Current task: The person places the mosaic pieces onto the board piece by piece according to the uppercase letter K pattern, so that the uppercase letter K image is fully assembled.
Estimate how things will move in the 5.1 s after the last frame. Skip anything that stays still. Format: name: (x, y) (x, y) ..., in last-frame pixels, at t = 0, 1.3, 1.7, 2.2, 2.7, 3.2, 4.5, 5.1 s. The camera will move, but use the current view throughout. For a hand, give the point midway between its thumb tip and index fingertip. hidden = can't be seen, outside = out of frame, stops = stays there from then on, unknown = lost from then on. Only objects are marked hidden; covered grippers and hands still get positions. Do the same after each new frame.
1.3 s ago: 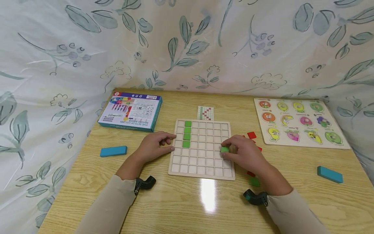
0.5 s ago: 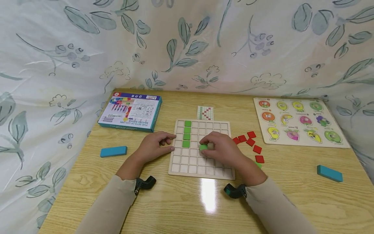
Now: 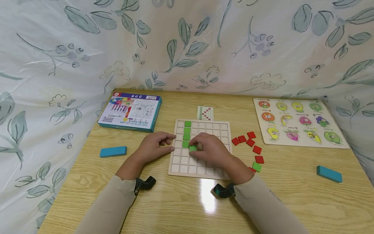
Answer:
green square mosaic tile: (193, 149) (185, 152) stops
right hand: (191, 151) (183, 154) (183, 154) (185, 154) (196, 157) (214, 164) (256, 183) (257, 186)

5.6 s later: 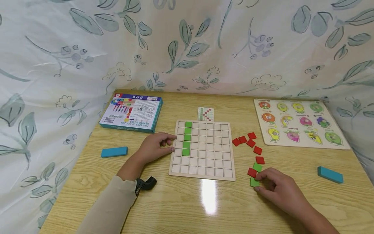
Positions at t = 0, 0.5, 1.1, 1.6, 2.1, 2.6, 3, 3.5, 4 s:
green square mosaic tile: (255, 183) (251, 179) (238, 171) (224, 166) (209, 166) (197, 162) (187, 160) stops
right hand: (257, 187) (252, 182) (239, 174) (225, 169) (209, 168) (197, 164) (189, 162) (186, 162) (186, 163)

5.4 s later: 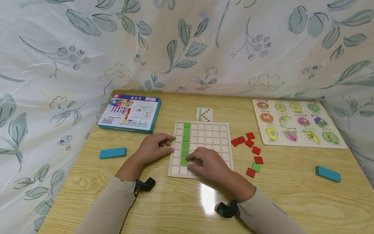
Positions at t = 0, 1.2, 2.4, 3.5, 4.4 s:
green square mosaic tile: (256, 168) (256, 168) (256, 168) (256, 166) (220, 169)
right hand: (188, 164) (237, 165) (263, 164) (259, 170) (221, 173)

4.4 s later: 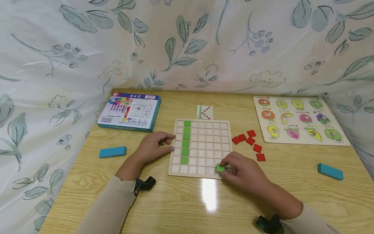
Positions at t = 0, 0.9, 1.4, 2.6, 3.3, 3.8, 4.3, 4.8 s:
green square mosaic tile: (220, 168) (186, 168) stops
right hand: (222, 172) (188, 171) (185, 172) (187, 172) (220, 168) (243, 168) (251, 172) (251, 173)

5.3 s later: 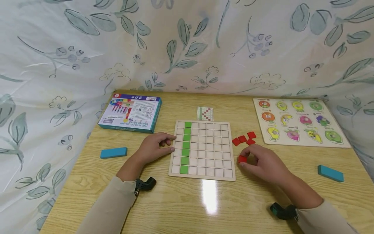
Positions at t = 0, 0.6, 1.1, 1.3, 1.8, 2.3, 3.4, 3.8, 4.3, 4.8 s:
red square mosaic tile: (243, 159) (228, 136) (220, 126) stops
right hand: (242, 162) (228, 138) (220, 127) (218, 126) (217, 127) (217, 127) (236, 134) (248, 147) (263, 158) (263, 160)

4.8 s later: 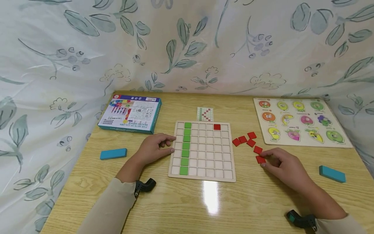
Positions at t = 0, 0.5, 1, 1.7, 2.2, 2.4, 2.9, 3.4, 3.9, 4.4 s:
red square mosaic tile: (261, 159) (260, 162) (257, 164) (237, 148) (222, 139) (217, 136) (211, 133) stops
right hand: (263, 161) (262, 163) (258, 165) (238, 150) (222, 141) (217, 138) (211, 134) (210, 134) (210, 135) (213, 136)

